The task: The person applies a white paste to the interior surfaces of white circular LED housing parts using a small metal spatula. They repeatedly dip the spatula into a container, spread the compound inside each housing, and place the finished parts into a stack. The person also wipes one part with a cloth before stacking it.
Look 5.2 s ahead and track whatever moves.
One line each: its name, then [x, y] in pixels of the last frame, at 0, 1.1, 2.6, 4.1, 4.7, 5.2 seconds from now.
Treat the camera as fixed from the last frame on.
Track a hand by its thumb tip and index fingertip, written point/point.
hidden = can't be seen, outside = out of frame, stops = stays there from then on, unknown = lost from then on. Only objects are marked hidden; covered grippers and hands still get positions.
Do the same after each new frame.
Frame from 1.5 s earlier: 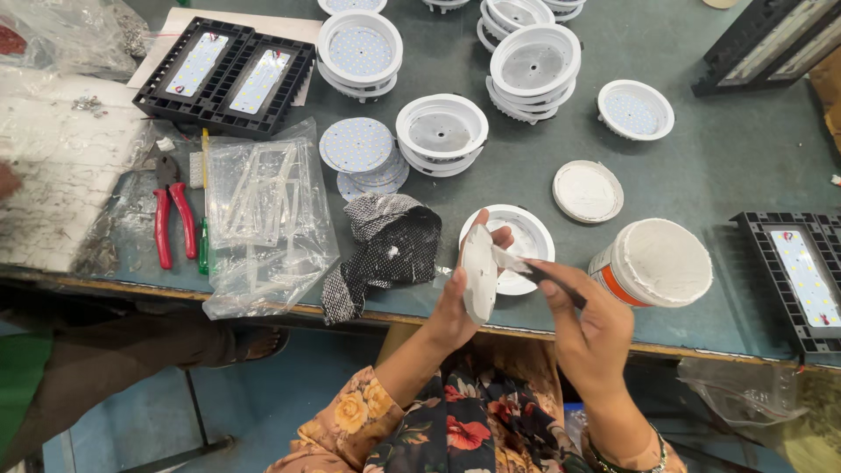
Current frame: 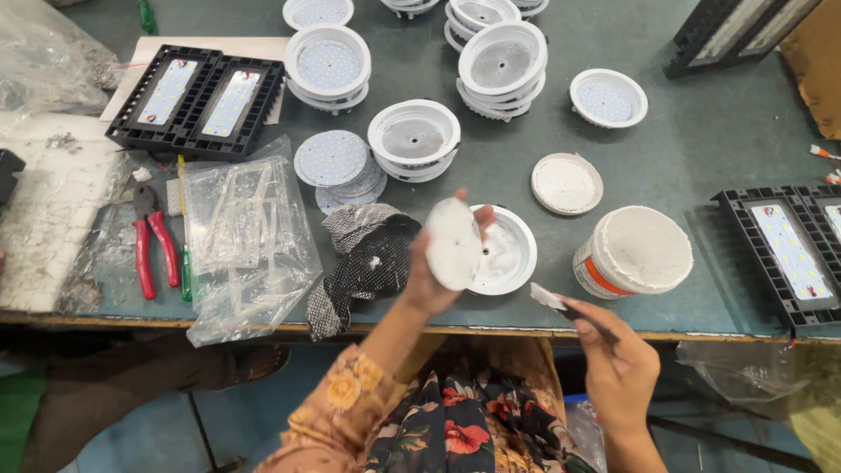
small metal spatula: [553, 301] [635, 331] [719, 379] [481, 262] [471, 258] [502, 278]
round LED plate: [453, 244] [487, 245] [608, 91] stops
white round LED housing: [493, 250] [486, 245] [608, 93] stops
white round LED housing: [503, 58] [503, 58] [510, 50] [488, 284] stops
left hand: [425, 226]/[464, 191] [481, 300]/[491, 282] [509, 67]/[502, 62] [457, 255]/[456, 253] stops
right hand: [577, 321]/[575, 303] [660, 342]/[649, 321] [739, 396]/[724, 366] [489, 292]/[477, 270] [493, 275]/[474, 258] [520, 302]/[500, 283]

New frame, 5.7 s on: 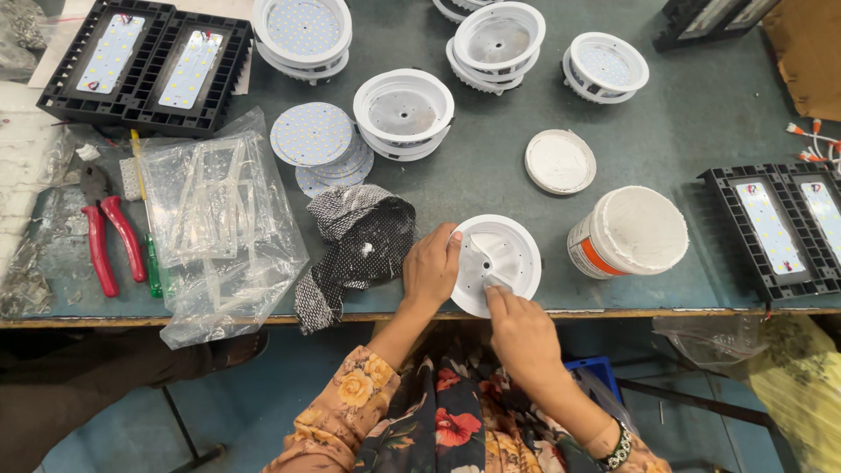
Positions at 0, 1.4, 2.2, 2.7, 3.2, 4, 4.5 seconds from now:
small metal spatula: [495, 284] [464, 261] [495, 249] [521, 243] [534, 249] [511, 270] [542, 261]
white round LED housing: [493, 265] [481, 266] [487, 268] [484, 265] [507, 267] [500, 263] [515, 267]
round LED plate: [311, 134] [311, 134] [311, 134] [311, 134] [311, 134] [311, 134] [330, 125]
left hand: [457, 234]/[457, 231] [450, 232]/[456, 224] [450, 233]/[454, 225] [446, 229]/[449, 221] [467, 248]/[448, 231] [462, 236]/[455, 222] [362, 145]/[317, 71]
right hand: [503, 321]/[493, 287] [480, 284]/[462, 264] [518, 264]/[493, 251] [540, 261]/[525, 240] [542, 259]/[537, 242] [534, 280]/[524, 265] [558, 264]/[551, 254]

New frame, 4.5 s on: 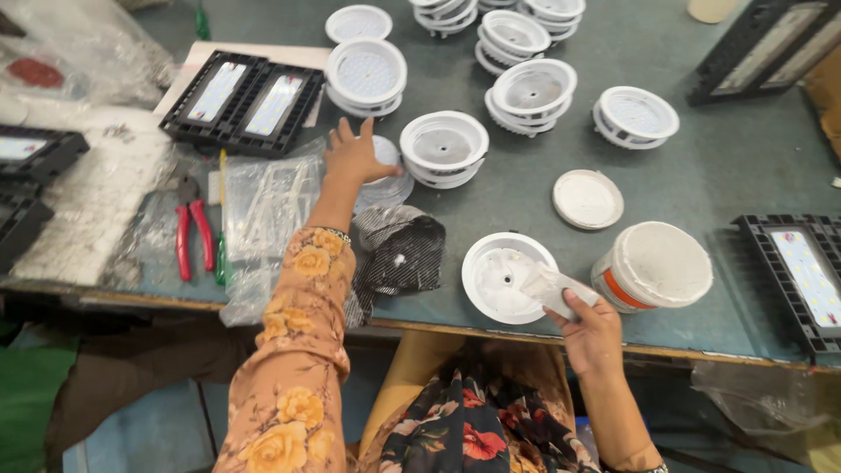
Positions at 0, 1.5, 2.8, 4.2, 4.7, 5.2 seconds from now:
small metal spatula: [557, 290] [523, 312] [528, 297] [504, 331] [528, 312] [502, 322]
round LED plate: [374, 156] [504, 297] [515, 326] [484, 305] stops
left hand: [400, 175]/[369, 113] [506, 333]/[489, 244] [514, 362]/[513, 265] [441, 270]/[505, 264] [447, 281]/[503, 255] [458, 296]/[493, 249]
right hand: [573, 294]/[566, 285] [546, 334]/[537, 316] [541, 316]/[535, 296] [532, 364]/[516, 346] [562, 341]/[552, 321] [535, 344]/[522, 325]

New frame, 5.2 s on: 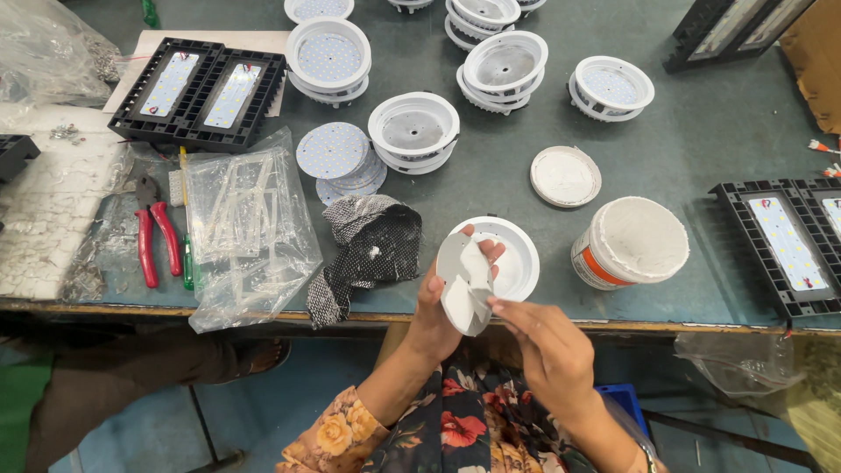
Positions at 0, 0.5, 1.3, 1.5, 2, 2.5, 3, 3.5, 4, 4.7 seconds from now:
small metal spatula: [482, 302] [499, 319] [474, 287] [491, 273] [499, 281] [491, 271] [479, 298] [478, 318] [477, 289] [512, 277]
round LED plate: [464, 284] [454, 275] [473, 286] [470, 280] [474, 284] [474, 285] [467, 277] [455, 270] [470, 290] [485, 307]
left hand: [434, 279]/[471, 229] [427, 276]/[456, 221] [470, 327]/[467, 227] [465, 314]/[462, 223] [469, 314]/[469, 226] [476, 322]/[467, 228] [458, 294]/[459, 227] [435, 279]/[449, 222] [443, 301]/[481, 237] [470, 341]/[493, 249]
right hand: [517, 322]/[501, 303] [535, 343]/[524, 324] [482, 317]/[476, 291] [513, 296]/[506, 273] [509, 293]/[500, 273] [511, 280]/[504, 263] [499, 308]/[489, 289] [514, 336]/[503, 317] [512, 312]/[499, 293] [528, 291]/[524, 274]

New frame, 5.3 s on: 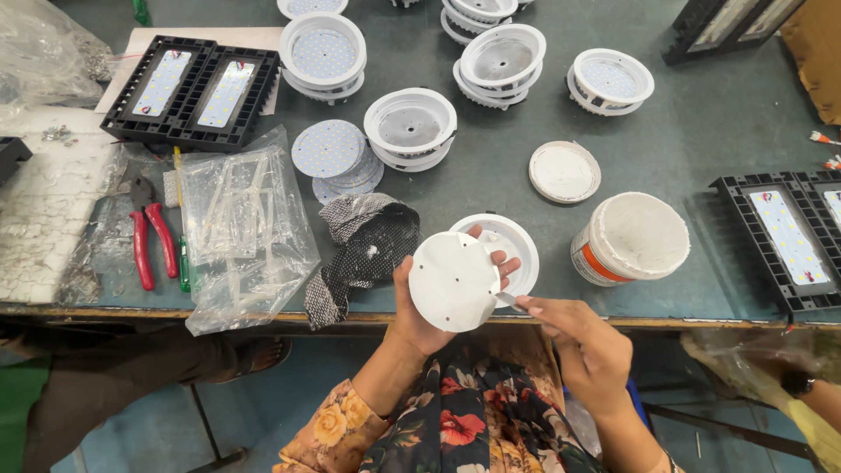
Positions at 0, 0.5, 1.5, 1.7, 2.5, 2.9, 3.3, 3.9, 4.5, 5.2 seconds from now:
small metal spatula: [511, 301] [480, 313] [495, 312] [503, 291] [634, 305] [653, 321] [710, 354] [707, 354] [672, 351] [535, 275]
white round LED housing: [494, 259] [494, 259] [494, 259] [494, 259] [486, 260] [491, 233] [621, 63] stops
round LED plate: [455, 281] [456, 280] [450, 257] [458, 259] [486, 262] [491, 233] [620, 63] stops
white round LED housing: [503, 55] [503, 55] [503, 55] [503, 55] [503, 55] [503, 55] [503, 55] [501, 54] [493, 61] [481, 272]
left hand: [400, 253]/[479, 230] [405, 241]/[482, 239] [403, 228]/[464, 215] [410, 241]/[466, 210] [483, 319]/[489, 278] [469, 272]/[491, 263] [601, 104]/[609, 95] [547, 79]/[547, 44] [502, 91]/[497, 76] [469, 301]/[459, 259]
right hand: [556, 323]/[541, 306] [508, 342]/[494, 327] [533, 329]/[519, 316] [538, 311]/[528, 296] [664, 316]/[655, 297] [685, 327]/[671, 312] [743, 368]/[724, 351] [741, 357]/[726, 340] [703, 362]/[690, 338] [547, 279]/[538, 263]

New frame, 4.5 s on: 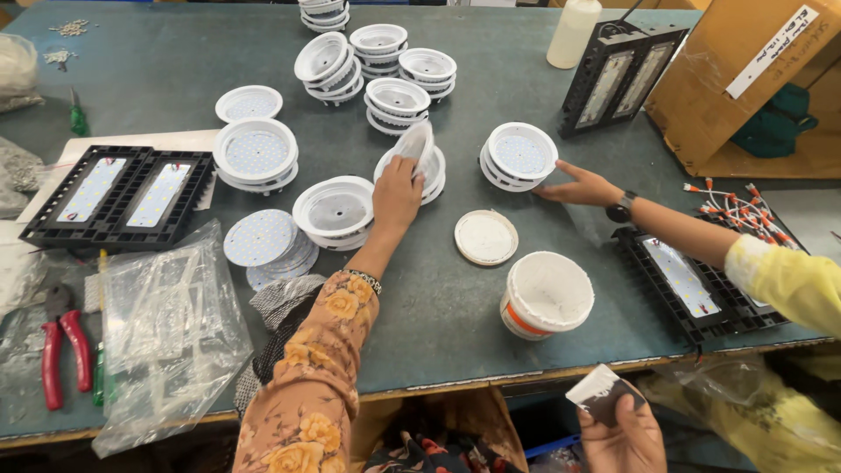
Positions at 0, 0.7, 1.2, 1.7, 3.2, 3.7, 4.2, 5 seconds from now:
small metal spatula: [603, 394] [469, 337] [424, 319] [433, 321] [403, 342] [427, 315] [396, 340] [577, 285]
white round LED housing: [411, 152] [417, 340] [429, 335] [432, 340] [421, 337] [420, 336] [421, 332] [419, 326]
left hand: [423, 174]/[417, 163] [408, 370]/[397, 329] [404, 315]/[401, 300] [401, 324]/[399, 310] [385, 317]/[390, 307] [387, 316]/[392, 305] [385, 314]/[391, 304] [426, 318]/[404, 281]
right hand: [630, 402]/[615, 379] [480, 340]/[472, 325] [437, 336]/[426, 319] [447, 338]/[434, 325] [419, 362]/[398, 347] [437, 322]/[430, 311] [415, 355]/[396, 342] [579, 289]/[572, 275]

